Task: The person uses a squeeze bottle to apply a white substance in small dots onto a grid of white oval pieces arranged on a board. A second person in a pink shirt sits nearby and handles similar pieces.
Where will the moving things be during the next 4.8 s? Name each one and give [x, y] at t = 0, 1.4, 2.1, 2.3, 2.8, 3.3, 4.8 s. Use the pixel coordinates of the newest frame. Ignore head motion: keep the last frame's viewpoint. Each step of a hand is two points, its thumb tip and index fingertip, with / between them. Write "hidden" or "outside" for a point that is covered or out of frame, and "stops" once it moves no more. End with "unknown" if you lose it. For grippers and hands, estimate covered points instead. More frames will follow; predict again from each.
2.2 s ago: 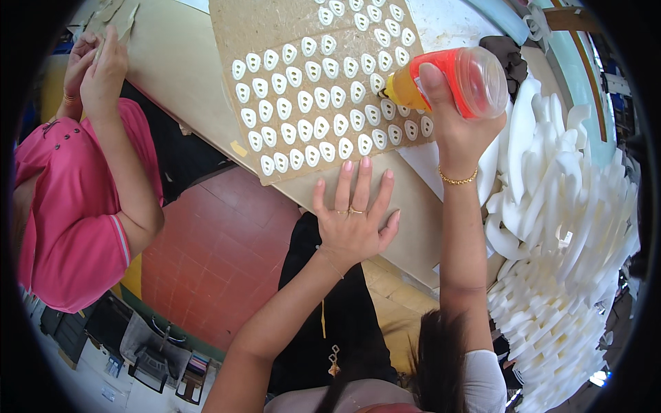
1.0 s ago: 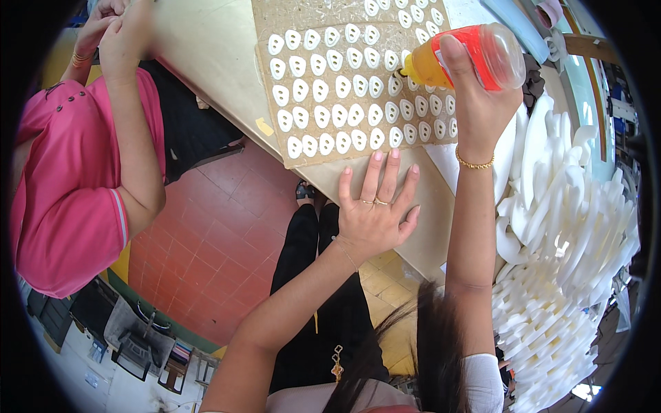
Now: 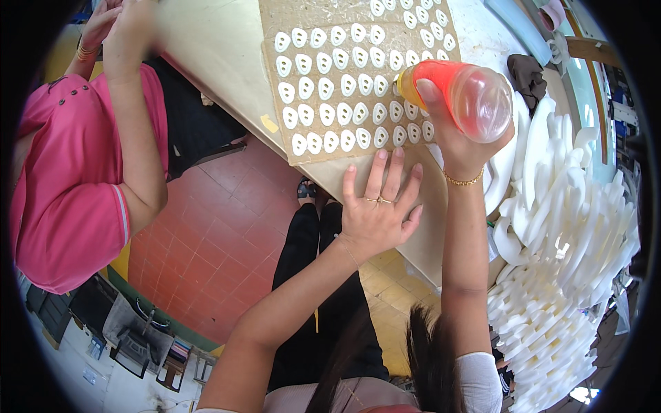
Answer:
squeeze bottle with red label and yellow cap: [454, 95] [517, 120] [502, 133] [503, 119] [506, 97] [505, 120] [492, 123]
right hand: [408, 83]/[450, 71] [510, 97]/[523, 99] [470, 112]/[500, 115] [468, 97]/[502, 99] [494, 75]/[505, 75] [493, 101]/[510, 99] [473, 104]/[494, 102]

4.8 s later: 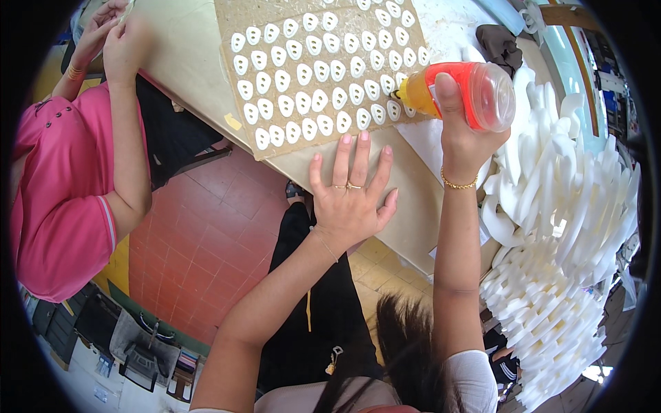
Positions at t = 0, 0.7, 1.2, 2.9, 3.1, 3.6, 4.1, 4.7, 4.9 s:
squeeze bottle with red label and yellow cap: [456, 93] [448, 73] [446, 87] [419, 71] [419, 70] [428, 99] [405, 90] [426, 92] [435, 102]
right hand: [431, 75]/[457, 71] [406, 56]/[446, 51] [401, 77]/[441, 68] [380, 63]/[413, 48] [379, 57]/[413, 45] [391, 87]/[425, 77] [356, 86]/[401, 66] [392, 79]/[424, 67] [403, 88]/[433, 76]

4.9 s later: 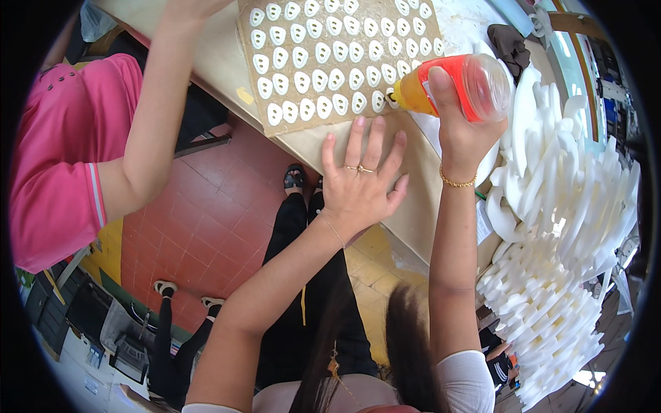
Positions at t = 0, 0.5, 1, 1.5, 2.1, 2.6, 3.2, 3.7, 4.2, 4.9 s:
squeeze bottle with red label and yellow cap: [452, 88] [444, 117] [432, 102] [466, 85] [465, 101] [445, 119] [444, 107] [487, 110] [469, 84] [467, 121]
right hand: [423, 71]/[451, 64] [408, 103]/[443, 96] [382, 92]/[427, 83] [442, 65]/[470, 60] [443, 81]/[469, 77] [400, 105]/[442, 99] [397, 94]/[439, 84] [459, 92]/[497, 89] [433, 70]/[468, 64] [434, 104]/[474, 102]

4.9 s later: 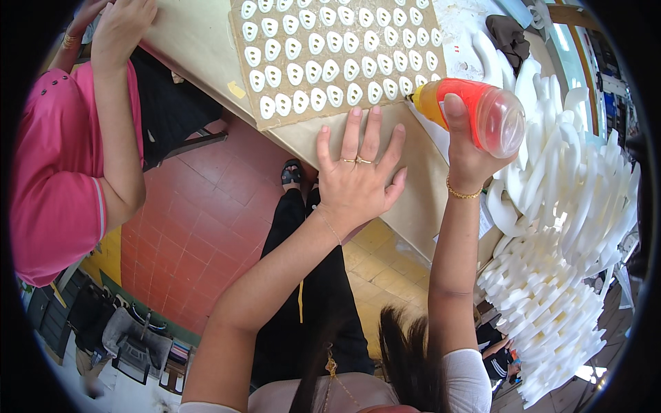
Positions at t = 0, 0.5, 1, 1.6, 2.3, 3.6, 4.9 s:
squeeze bottle with red label and yellow cap: [469, 113] [461, 94] [487, 80] [495, 101] [477, 95] [506, 100] [532, 107]
right hand: [435, 95]/[476, 93] [421, 79]/[467, 74] [465, 59]/[489, 57] [480, 79]/[500, 79] [444, 74]/[483, 74] [497, 76]/[513, 79] [552, 98]/[547, 89]

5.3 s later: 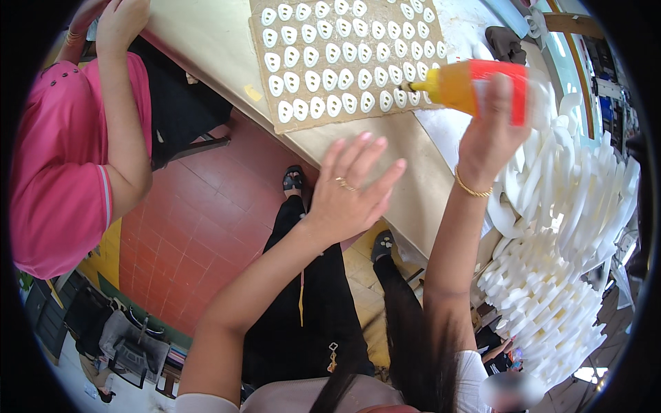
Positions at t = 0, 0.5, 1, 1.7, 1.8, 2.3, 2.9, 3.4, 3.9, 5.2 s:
squeeze bottle with red label and yellow cap: [483, 91] [432, 47] [435, 75] [432, 81] [429, 86] [415, 93] [454, 67] [440, 82] [437, 101] [414, 77]
left hand: [383, 189]/[395, 157] [366, 189]/[355, 139] [371, 174]/[345, 124] [369, 171]/[346, 124] [369, 171]/[346, 124] [368, 171]/[347, 123] [367, 171]/[347, 123] [368, 170]/[353, 124] stops
right hand: [509, 79]/[507, 68] [405, 33]/[427, 27] [408, 58]/[440, 51] [405, 63]/[437, 57] [393, 72]/[431, 64] [361, 89]/[407, 72] [435, 46]/[476, 40] [421, 64]/[443, 56] [413, 85]/[443, 75] [381, 65]/[415, 54]

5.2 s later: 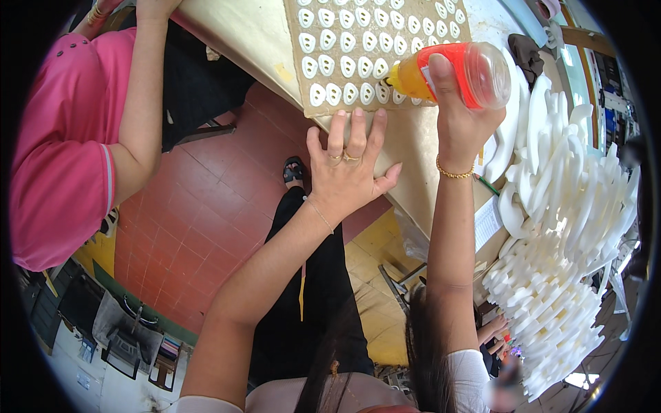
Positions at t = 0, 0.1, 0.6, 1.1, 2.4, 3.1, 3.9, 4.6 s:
squeeze bottle with red label and yellow cap: [451, 74] [453, 79] [448, 116] [445, 83] [426, 95] [423, 96] [418, 84] [406, 88]
right hand: [423, 59]/[452, 52] [429, 63]/[457, 57] [411, 105]/[450, 96] [405, 67]/[445, 60] [380, 85]/[426, 73] [387, 80]/[424, 72] [364, 76]/[411, 59] [364, 78]/[404, 65]

